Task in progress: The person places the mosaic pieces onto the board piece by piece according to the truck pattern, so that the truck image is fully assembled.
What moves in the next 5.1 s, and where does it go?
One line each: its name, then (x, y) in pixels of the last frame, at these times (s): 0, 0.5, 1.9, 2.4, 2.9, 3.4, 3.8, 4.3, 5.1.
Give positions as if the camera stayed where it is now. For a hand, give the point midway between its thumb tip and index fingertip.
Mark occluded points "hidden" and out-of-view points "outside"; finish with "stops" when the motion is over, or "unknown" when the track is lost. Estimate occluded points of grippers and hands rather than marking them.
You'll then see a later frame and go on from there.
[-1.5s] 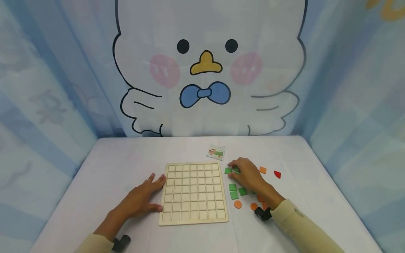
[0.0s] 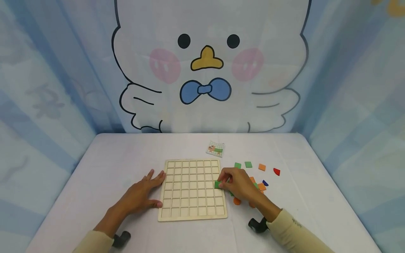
green square tile: (238, 165) (238, 165) (238, 165) (238, 165) (230, 168) (219, 178) (217, 183) stops
right hand: (220, 183) (219, 190) (238, 165) (238, 164) (232, 166) (221, 176) (218, 181) (219, 183) (234, 170)

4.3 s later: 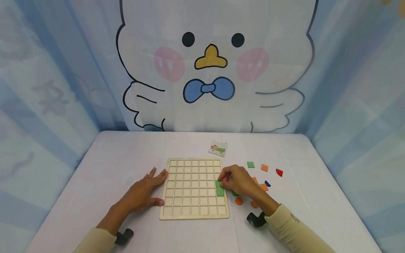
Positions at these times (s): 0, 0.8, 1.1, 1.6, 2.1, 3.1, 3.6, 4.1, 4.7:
green square tile: (239, 173) (239, 173) (239, 173) (236, 174) (229, 175) (211, 190) stops
right hand: (220, 182) (236, 171) (240, 171) (237, 172) (230, 173) (213, 188) (213, 190) (213, 189) (229, 175)

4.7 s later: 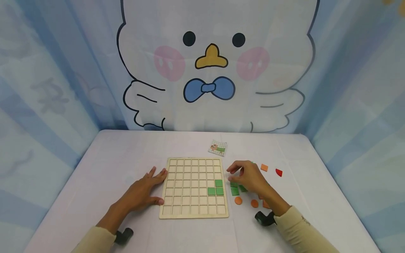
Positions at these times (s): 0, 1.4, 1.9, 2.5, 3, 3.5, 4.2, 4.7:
green square tile: (234, 184) (229, 183) (217, 182) (210, 182) stops
right hand: (229, 175) (231, 180) (219, 179) (212, 180) (212, 182) (218, 177) (240, 166) (251, 162)

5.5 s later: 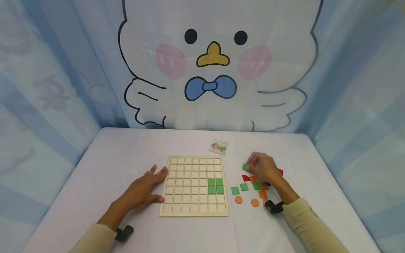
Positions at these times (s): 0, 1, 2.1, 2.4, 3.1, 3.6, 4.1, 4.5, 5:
green square tile: (246, 167) (217, 178) (203, 189) stops
green square tile: (235, 190) (235, 190) (235, 190) (235, 190) (235, 190) (235, 190) (235, 190) (233, 188) (227, 183)
right hand: (248, 165) (220, 176) (205, 187) (206, 188) (210, 184) (228, 178) (235, 187) (234, 187) (229, 181)

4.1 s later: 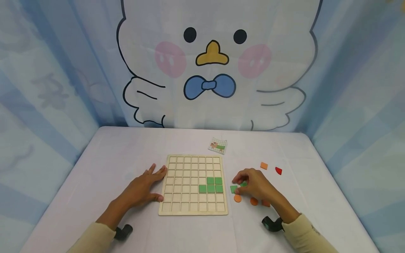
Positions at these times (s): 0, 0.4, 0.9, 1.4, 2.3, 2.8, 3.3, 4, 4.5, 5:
green square tile: (234, 189) (232, 187) (226, 183) (210, 182) (195, 187) stops
right hand: (235, 186) (233, 186) (229, 181) (213, 181) (196, 185) (196, 187) (197, 185) (225, 178) (243, 180) (246, 185)

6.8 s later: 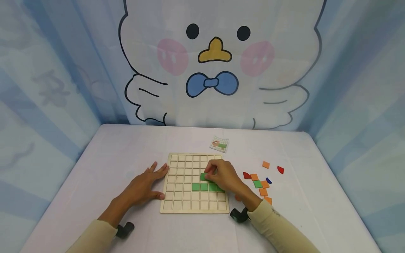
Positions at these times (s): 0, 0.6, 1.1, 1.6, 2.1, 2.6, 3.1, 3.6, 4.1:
green square tile: (258, 184) (258, 184) (258, 184) (258, 184) (258, 184) (254, 183) (249, 185) (236, 180) (216, 177)
right hand: (206, 175) (206, 178) (215, 174) (239, 174) (257, 178) (255, 180) (250, 184) (238, 178) (218, 174)

